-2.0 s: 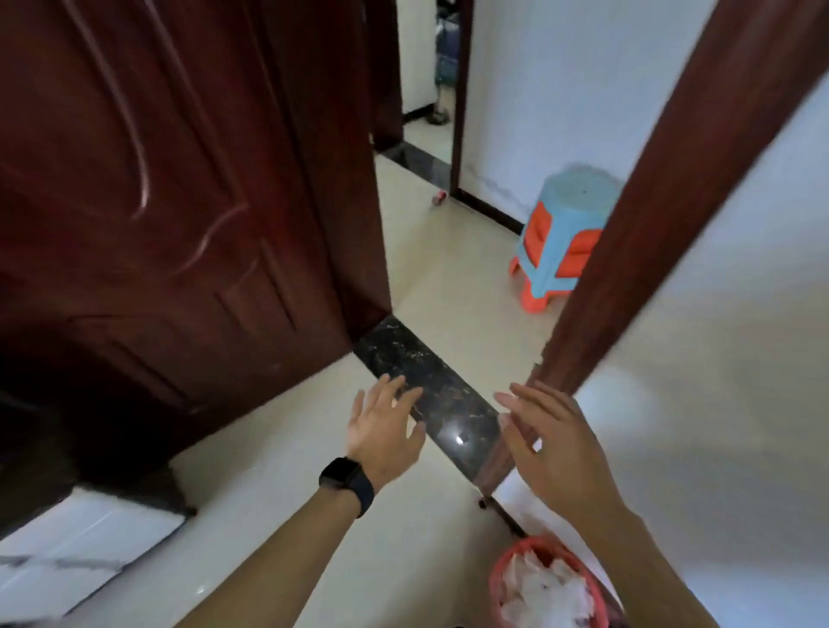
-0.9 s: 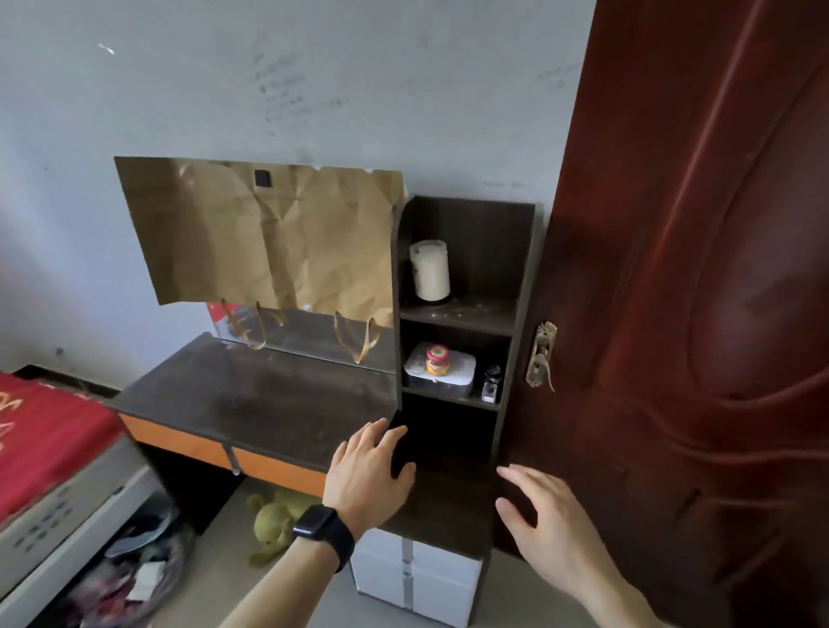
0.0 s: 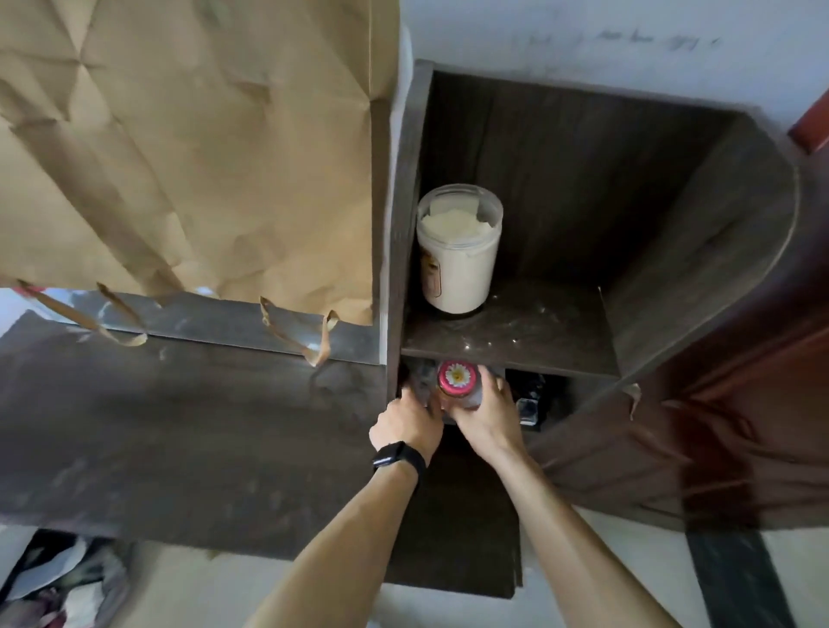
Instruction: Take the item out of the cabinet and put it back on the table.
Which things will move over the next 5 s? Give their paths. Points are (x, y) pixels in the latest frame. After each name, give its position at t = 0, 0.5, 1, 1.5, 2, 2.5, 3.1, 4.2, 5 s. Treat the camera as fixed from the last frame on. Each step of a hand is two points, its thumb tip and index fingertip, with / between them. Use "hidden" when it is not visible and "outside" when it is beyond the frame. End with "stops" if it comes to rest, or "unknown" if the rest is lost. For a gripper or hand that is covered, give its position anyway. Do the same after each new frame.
small jar with pink daisy lid: (457, 381) (508, 443) (550, 534) (501, 574) (453, 535) (443, 525) stops
small clear plastic compartment case: (422, 379) (445, 381) (469, 405) (465, 505) (448, 482) (453, 481) (443, 482) stops
white jewelry box: (438, 385) (438, 385) (438, 385) (438, 385) (438, 385) (438, 385) (438, 385) (458, 424) (235, 500)
left hand: (436, 391)/(415, 396) (438, 410)/(419, 380) (454, 439)/(436, 405) (447, 524)/(445, 486) (426, 486)/(433, 459) (426, 486)/(435, 461) (415, 499)/(422, 461) (419, 443)/(369, 403) (162, 528)/(167, 524)
right hand: (441, 400)/(474, 361) (477, 458)/(512, 431) (523, 557)/(554, 523) (480, 591)/(503, 559) (433, 550)/(460, 523) (428, 543)/(449, 510) (467, 530)/(487, 505) (491, 459)/(502, 451) (290, 525)/(300, 497)

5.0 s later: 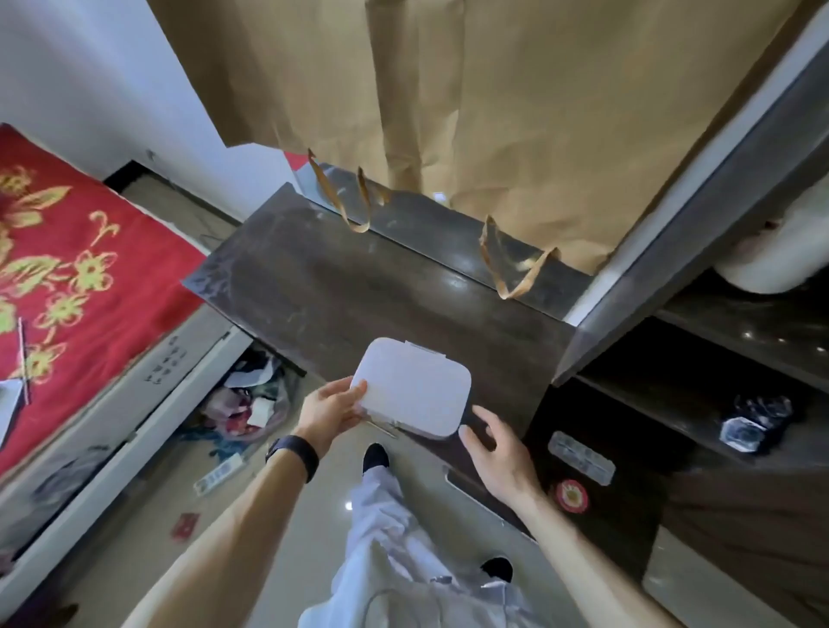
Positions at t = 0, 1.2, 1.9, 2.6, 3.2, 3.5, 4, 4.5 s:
white jewelry box: (411, 388) (374, 271) (368, 268) stops
small clear square perfume bottle: (742, 434) (742, 434) (742, 434) (743, 436) (729, 535) (746, 583) (593, 476) (515, 362)
dark glass perfume bottle: (767, 410) (767, 410) (767, 410) (767, 410) (761, 412) (763, 409) (557, 406) (479, 325)
left hand: (365, 385)/(365, 383) (331, 250)/(337, 253) (442, 379)/(452, 364) (631, 453)/(651, 403) (760, 441)/(747, 378) (763, 437)/(745, 392) (571, 432)/(557, 393) (488, 342)/(483, 318)
right hand: (461, 429)/(469, 410) (400, 372)/(425, 332) (501, 407)/(521, 377) (728, 435)/(758, 459) (726, 534)/(735, 547) (744, 580)/(753, 591) (585, 481)/(597, 483) (503, 356)/(517, 367)

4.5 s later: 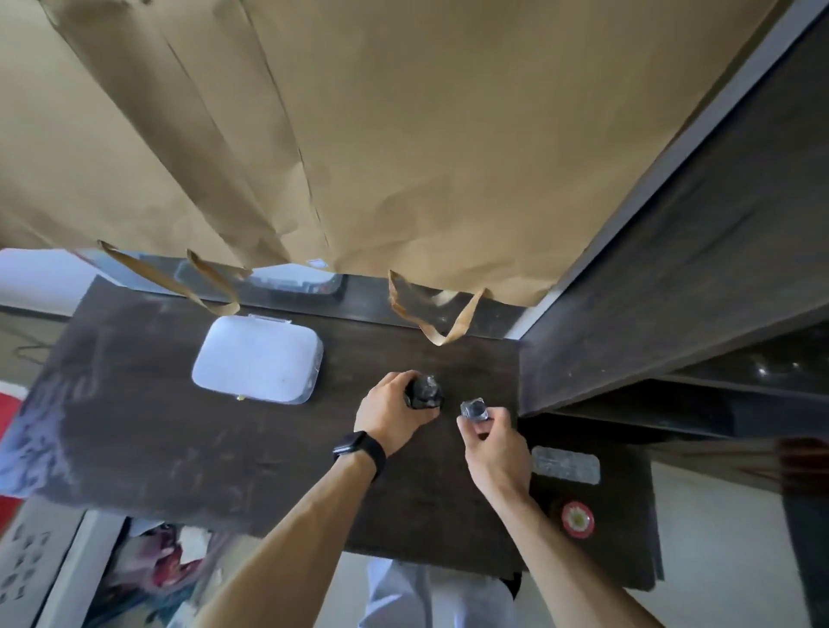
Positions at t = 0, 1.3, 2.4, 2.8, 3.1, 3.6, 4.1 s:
small clear square perfume bottle: (475, 412) (478, 352) (487, 350) (487, 350) (487, 350) (487, 350) hidden
dark glass perfume bottle: (422, 391) (450, 356) stops
left hand: (440, 408)/(422, 376) (449, 371)/(433, 343) (449, 369)/(435, 344) (440, 387)/(427, 358) (451, 457)/(441, 411) (659, 539)/(662, 462) (792, 490)/(760, 386)
right hand: (463, 416)/(481, 420) (471, 367)/(492, 336) (481, 355)/(501, 343) (480, 386)/(501, 369) (499, 464)/(497, 436) (783, 556)/(801, 482) outside

